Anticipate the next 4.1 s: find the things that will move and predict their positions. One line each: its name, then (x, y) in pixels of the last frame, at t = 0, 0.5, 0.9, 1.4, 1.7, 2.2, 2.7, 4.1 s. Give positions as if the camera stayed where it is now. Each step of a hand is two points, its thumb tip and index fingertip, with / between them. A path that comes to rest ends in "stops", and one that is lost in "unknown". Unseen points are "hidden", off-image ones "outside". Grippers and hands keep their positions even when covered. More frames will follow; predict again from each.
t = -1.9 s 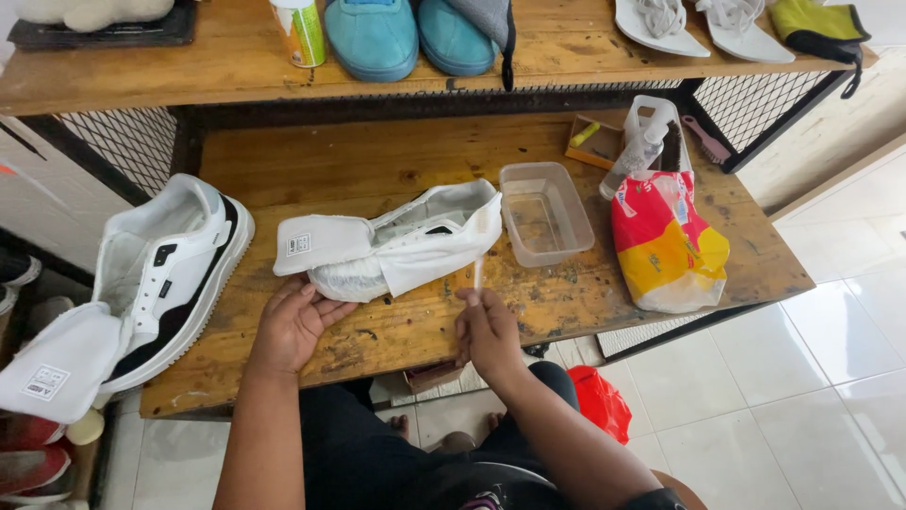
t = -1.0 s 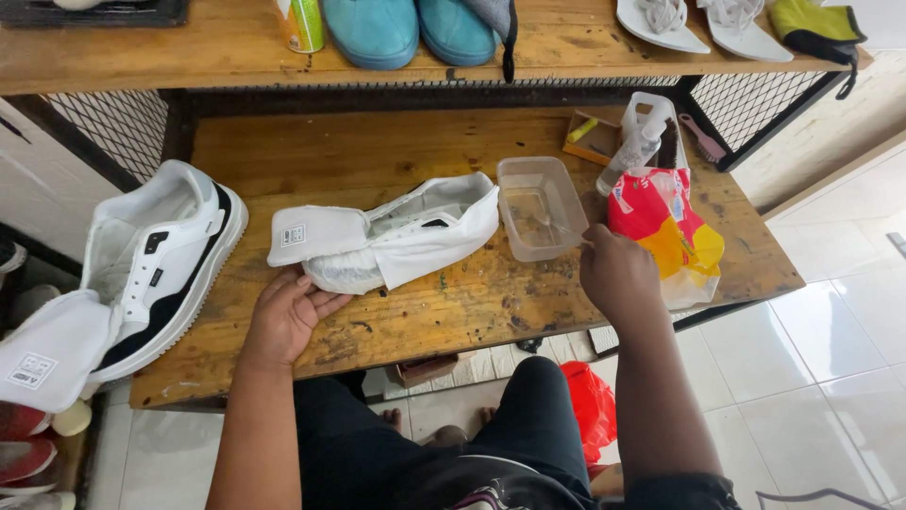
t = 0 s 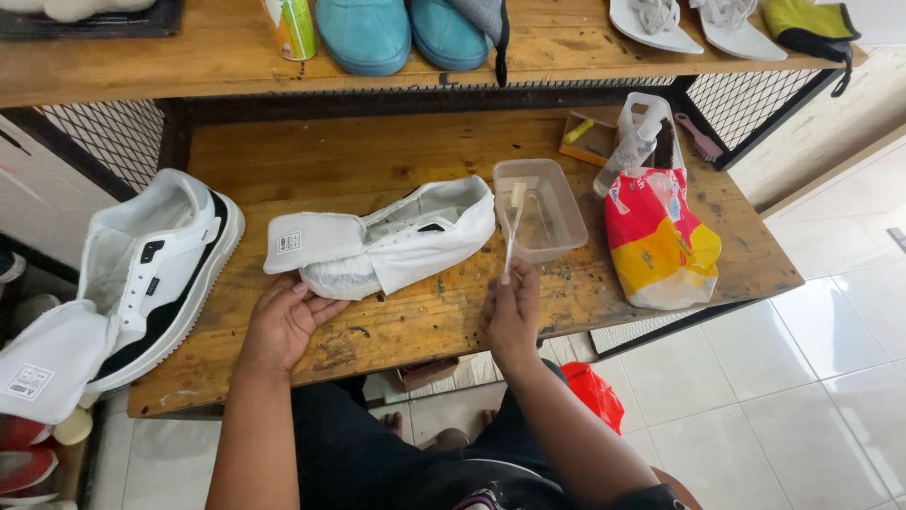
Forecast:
clear-handled toothbrush: (511, 235) (497, 234) (510, 232) (494, 247) (502, 244) (500, 241) (518, 243) (473, 277)
left hand: (299, 288)/(312, 271) (298, 287)/(311, 267) (299, 288)/(312, 267) (301, 289)/(312, 267) (301, 288)/(312, 266) (302, 288)/(312, 266) (302, 288)/(313, 264) (317, 294)/(332, 260)
right hand: (508, 278)/(506, 263) (508, 278)/(509, 253) (533, 275)/(528, 243) (524, 280)/(513, 253) (528, 282)/(520, 254) (529, 276)/(516, 252) (539, 289)/(531, 265) (464, 296)/(455, 289)

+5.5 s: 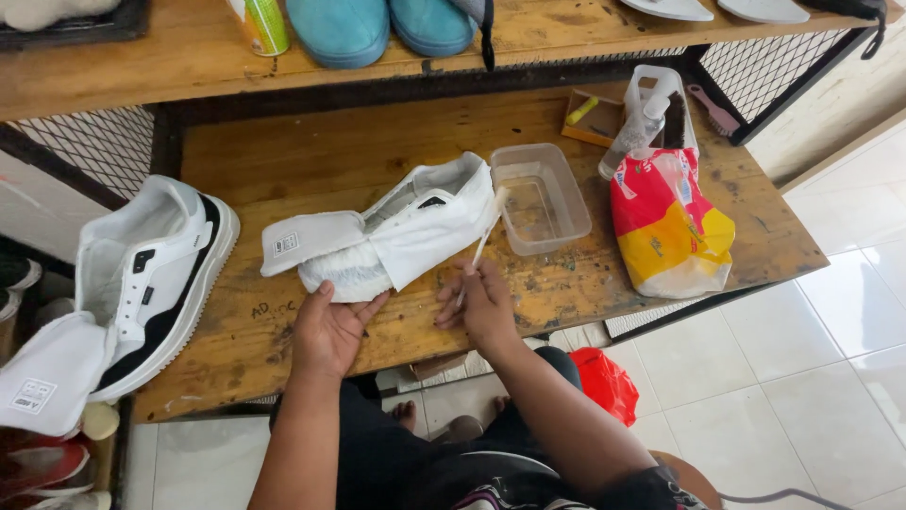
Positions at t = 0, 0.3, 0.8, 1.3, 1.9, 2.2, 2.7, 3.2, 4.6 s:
clear-handled toothbrush: (480, 246) (484, 247) (481, 252) (489, 248) (485, 251) (500, 239) (571, 226) (567, 224) (467, 241)
right hand: (474, 266)/(458, 266) (477, 266)/(461, 266) (474, 269)/(460, 267) (476, 268)/(461, 265) (472, 273)/(458, 269) (497, 275)/(480, 264) (586, 247)/(582, 233) (586, 241)/(577, 235) (483, 271)/(481, 255)

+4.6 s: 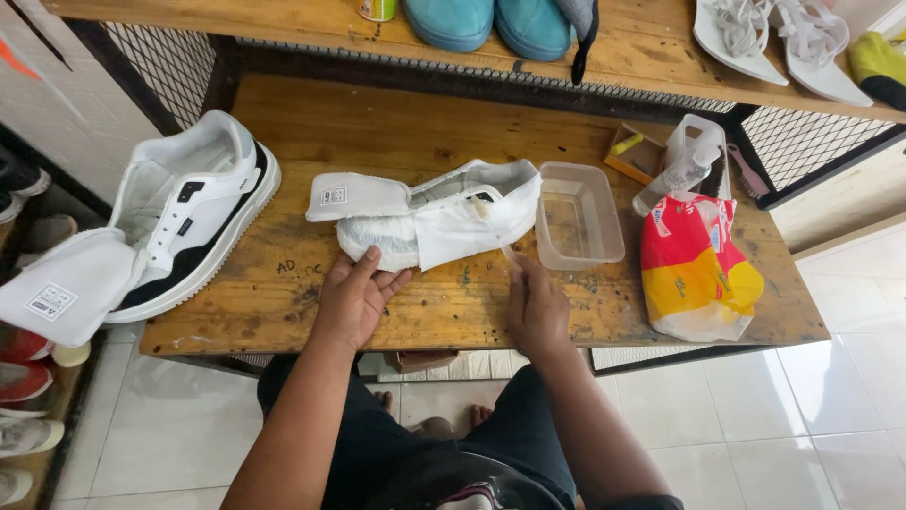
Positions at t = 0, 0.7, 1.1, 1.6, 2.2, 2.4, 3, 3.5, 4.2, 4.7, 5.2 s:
clear-handled toothbrush: (504, 245) (477, 254) (465, 251) (459, 255) (469, 255) (473, 248) (495, 255) (469, 259) (461, 257) (473, 267) (606, 233)
right hand: (513, 277)/(515, 262) (486, 286)/(486, 273) (481, 284)/(479, 271) (471, 283)/(472, 265) (480, 282)/(481, 267) (486, 279)/(486, 263) (506, 284)/(504, 273) (484, 284)/(485, 274) (479, 285)/(480, 273) (488, 289)/(486, 277) (620, 262)/(623, 250)

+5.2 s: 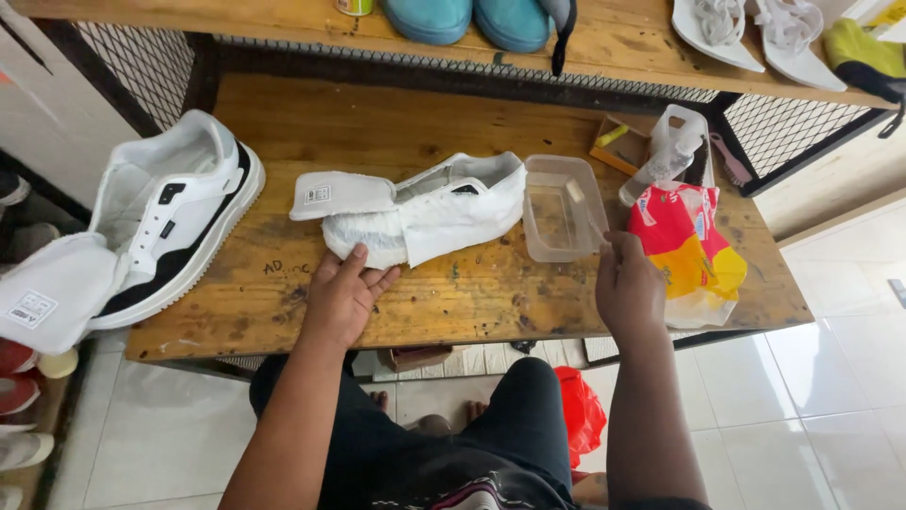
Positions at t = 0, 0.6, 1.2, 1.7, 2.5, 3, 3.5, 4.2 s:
clear-handled toothbrush: (592, 222) (586, 218) (452, 253) (455, 254) (453, 260) (456, 256) (463, 247) (476, 243)
right hand: (606, 251)/(609, 239) (599, 251)/(603, 237) (477, 276)/(478, 261) (473, 270)/(477, 269) (475, 266)/(482, 272) (479, 263)/(482, 265) (485, 258)/(489, 263) (497, 253)/(498, 259)

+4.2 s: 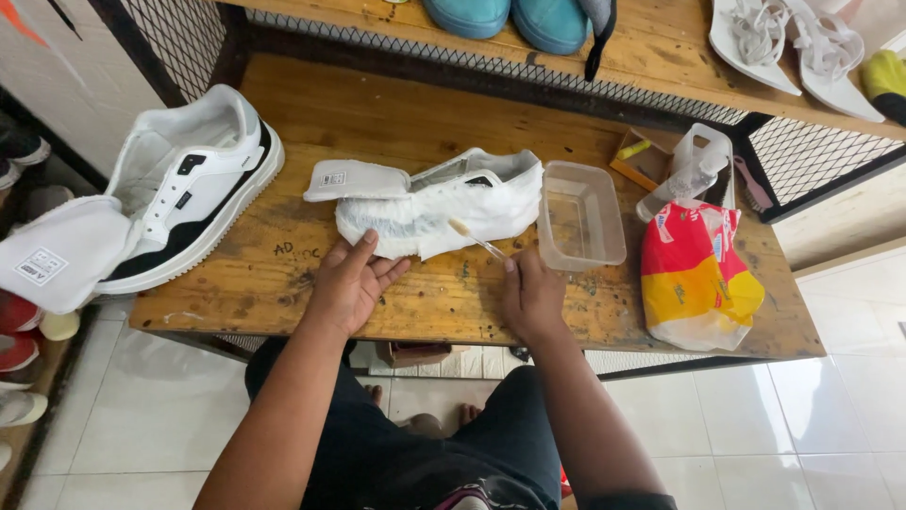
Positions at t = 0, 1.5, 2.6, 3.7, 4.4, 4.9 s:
clear-handled toothbrush: (490, 248) (480, 249) (511, 248) (533, 246) (599, 243) (535, 237)
right hand: (511, 260)/(511, 266) (502, 266)/(499, 267) (532, 266)/(527, 274) (545, 273)/(540, 274) (616, 263)/(608, 253) (548, 278)/(547, 251)

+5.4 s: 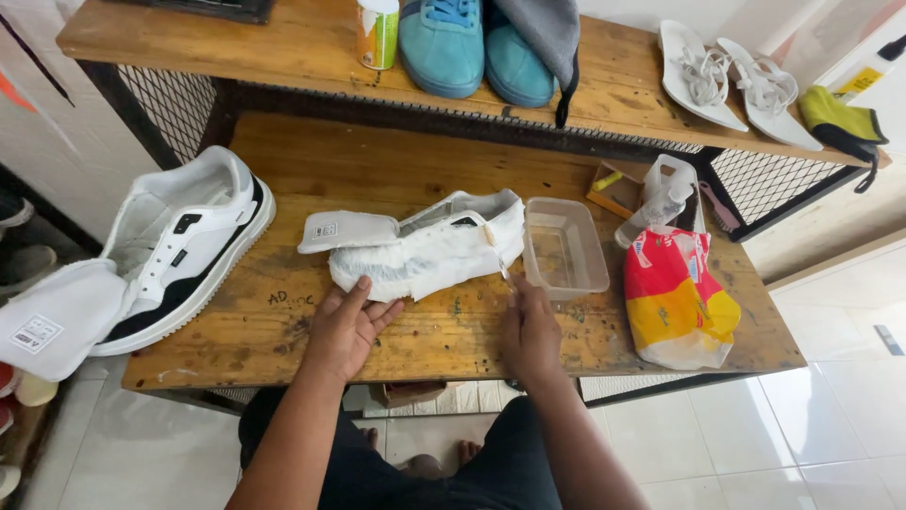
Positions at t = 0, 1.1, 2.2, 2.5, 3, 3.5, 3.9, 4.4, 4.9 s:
clear-handled toothbrush: (503, 266) (506, 297) (475, 306) (451, 299) (449, 297) (446, 301) (426, 305) (442, 287) (450, 290)
right hand: (512, 300)/(515, 278) (497, 316)/(497, 304) (463, 319)/(453, 307) (444, 318)/(428, 305) (439, 316)/(423, 307) (434, 322)/(420, 312) (416, 329)/(402, 323) (429, 310)/(415, 306) (442, 321)/(433, 308)

